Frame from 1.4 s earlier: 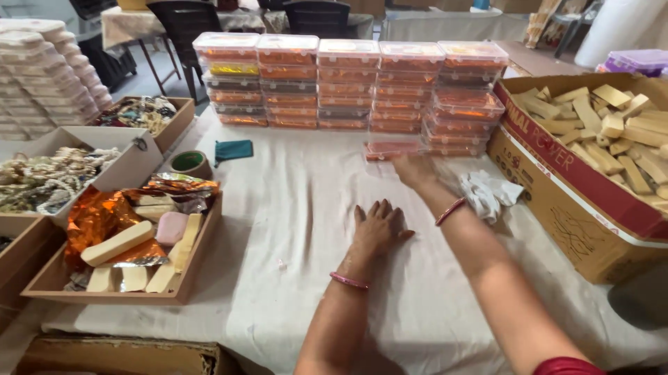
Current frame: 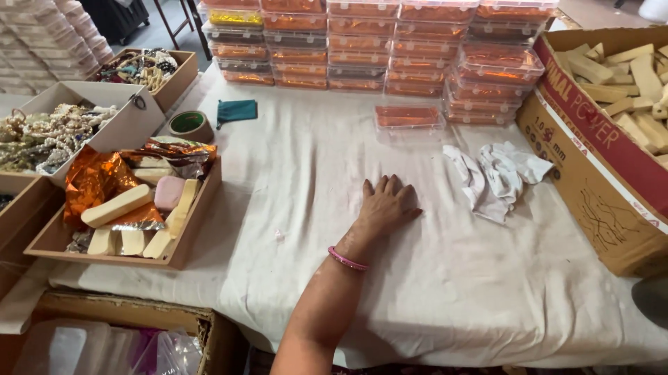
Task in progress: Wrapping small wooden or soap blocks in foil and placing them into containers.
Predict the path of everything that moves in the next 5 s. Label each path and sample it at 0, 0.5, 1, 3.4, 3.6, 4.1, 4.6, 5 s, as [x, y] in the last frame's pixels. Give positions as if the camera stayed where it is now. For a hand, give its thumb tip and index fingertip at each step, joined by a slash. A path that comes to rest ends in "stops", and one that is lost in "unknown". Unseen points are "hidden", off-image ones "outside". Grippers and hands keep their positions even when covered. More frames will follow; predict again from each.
rectangular pale wooden block: hidden hidden hidden [482, 190] [482, 190] [482, 190] [477, 206] outside

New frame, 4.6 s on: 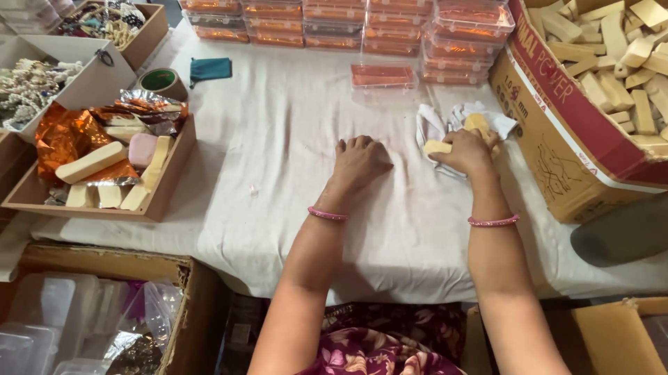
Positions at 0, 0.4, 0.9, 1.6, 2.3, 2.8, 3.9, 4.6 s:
white wiping cloth: [457, 125] [457, 125] [457, 125] [457, 125] [363, 119] [403, 114] [357, 106] [384, 101]
slightly curved pale wooden block: [476, 139] [476, 139] [470, 129] [361, 127] [354, 153] [372, 140] [353, 132] [374, 135]
pale wooden block: [478, 126] [478, 126] [433, 128] [376, 131] [381, 151] [387, 171] stops
rectangular pale wooden block: [440, 149] outside hidden hidden hidden hidden hidden hidden
left hand: [391, 167]/[380, 147] [387, 169]/[378, 147] [384, 160]/[375, 146] [359, 123]/[363, 126] [341, 120]/[360, 121] [368, 133]/[370, 124] [336, 108]/[351, 113] [371, 120]/[380, 116]
right hand: [434, 142]/[447, 139] [597, 57]/[602, 37] [463, 137]/[482, 123] [377, 139]/[381, 128] [369, 152]/[368, 135] [409, 126]/[411, 130] [357, 124]/[357, 105] [390, 113]/[393, 103]

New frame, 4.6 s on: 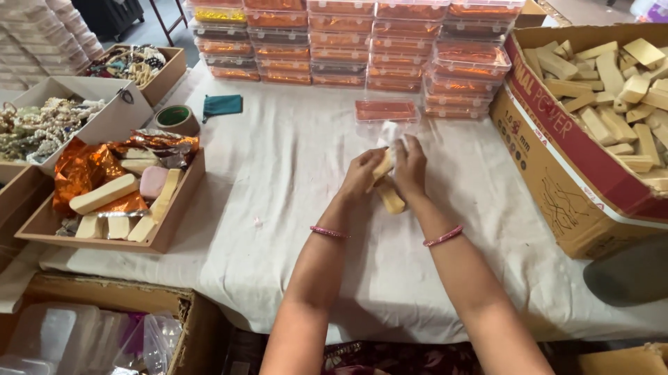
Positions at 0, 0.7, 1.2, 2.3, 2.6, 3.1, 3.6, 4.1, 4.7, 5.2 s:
white wiping cloth: [389, 135] [398, 144] [381, 141] [376, 159] [415, 143] [390, 143] [383, 146] [370, 153] [368, 158] [403, 145]
slightly curved pale wooden block: [382, 166] [393, 172] [370, 171] [378, 151] [390, 167] [373, 178] [367, 180] [363, 158] [363, 153] [387, 171]
left hand: [379, 152]/[389, 148] [392, 161]/[396, 155] [354, 148]/[372, 147] [358, 141]/[382, 145] [401, 166]/[395, 152] [368, 147]/[384, 150] [359, 147]/[372, 144] [356, 148]/[368, 142] [357, 147]/[363, 139] [391, 167]/[383, 148]
right hand: [397, 145]/[401, 136] [410, 141]/[410, 142] [366, 171]/[361, 153] [375, 167]/[377, 152] [414, 144]/[419, 127] [380, 161]/[379, 141] [371, 169]/[367, 150] [373, 171]/[370, 148] [367, 176]/[364, 154] [404, 150]/[406, 144]

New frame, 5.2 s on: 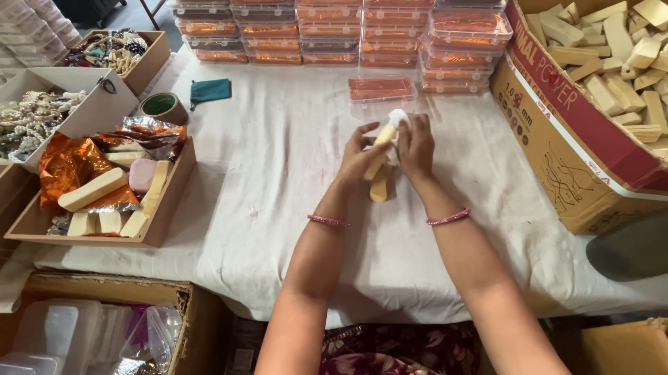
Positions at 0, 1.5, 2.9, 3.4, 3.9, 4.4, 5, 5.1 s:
white wiping cloth: [398, 120] [356, 139] [375, 122] [360, 140] [383, 123] [405, 116] [350, 150] [350, 160]
slightly curved pale wooden block: [380, 148] [362, 134] [323, 155] stops
pale wooden block: [379, 185] [379, 185] [371, 161] [352, 132] [372, 157] [385, 158] [342, 128] [344, 131]
left hand: [386, 144]/[377, 123] [355, 131]/[361, 121] [367, 133]/[379, 131] [345, 124]/[358, 126] [344, 123]/[381, 127] [360, 127]/[397, 133] [313, 125]/[336, 115] [322, 122]/[342, 118]
right hand: [399, 125]/[401, 118] [352, 164]/[349, 139] [368, 144]/[368, 118] [366, 148]/[362, 130] [378, 131]/[385, 105] [397, 123]/[410, 97] [354, 163]/[348, 147] [352, 171]/[350, 159]

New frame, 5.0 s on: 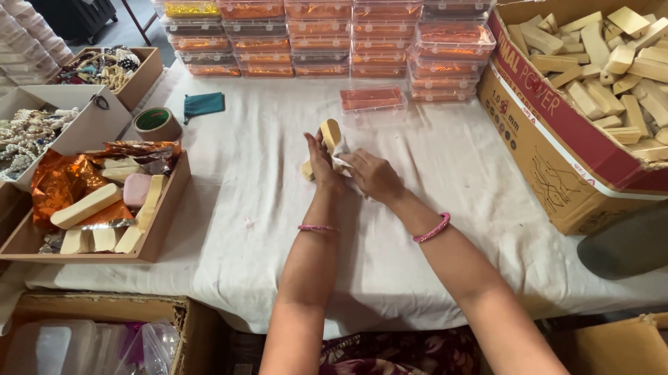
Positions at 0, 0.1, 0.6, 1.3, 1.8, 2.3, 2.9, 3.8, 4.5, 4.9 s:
white wiping cloth: [342, 159] [343, 169] [371, 188] [396, 146] [362, 137] [338, 153] [341, 156] [363, 133] [363, 144] [332, 165]
pale wooden block: [332, 139] [333, 141] [347, 139] [377, 148] [353, 161] [339, 139] [339, 137] [356, 166] [352, 152] [324, 136]
left hand: [305, 136]/[328, 125] [314, 132]/[334, 128] [359, 144]/[346, 127] [379, 144]/[380, 141] [345, 136]/[352, 133] [315, 133]/[337, 138] [308, 135]/[341, 138] [330, 132]/[357, 137] [346, 139]/[348, 129] [319, 134]/[323, 128]
right hand: [346, 172]/[340, 156] [344, 179]/[342, 168] [381, 149]/[378, 143] [393, 139]/[402, 127] [369, 147]/[364, 134] [350, 169]/[340, 157] [355, 164]/[342, 153] [369, 148]/[358, 134] [369, 150]/[360, 133] [346, 175]/[335, 156]

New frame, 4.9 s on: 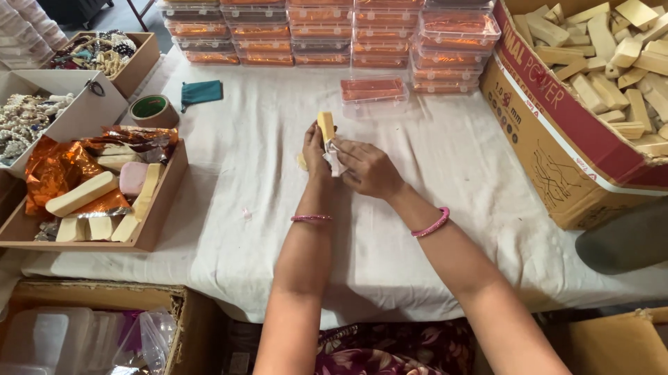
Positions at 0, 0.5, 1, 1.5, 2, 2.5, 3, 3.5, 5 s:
white wiping cloth: [334, 158] [389, 121] [374, 118] [344, 153] [356, 144] [382, 126] [359, 128] [342, 152] [378, 114]
pale wooden block: [327, 129] [372, 131] [364, 144] [337, 119] [357, 117] [362, 140] [354, 138] [345, 129] [360, 140]
left hand: [321, 127]/[325, 121] [361, 134]/[369, 129] [347, 129]/[369, 148] [316, 124]/[342, 126] [350, 133]/[352, 118] [362, 140]/[359, 137] [344, 133]/[349, 124] [330, 127]/[344, 119] [356, 131]/[362, 127]
right hand: [348, 169]/[338, 149] [387, 135]/[391, 112] [379, 138]/[372, 118] [353, 161]/[341, 153] [367, 150]/[358, 139] [388, 133]/[391, 114] [366, 143]/[365, 134] [354, 165]/[341, 154] [368, 136]/[372, 115]

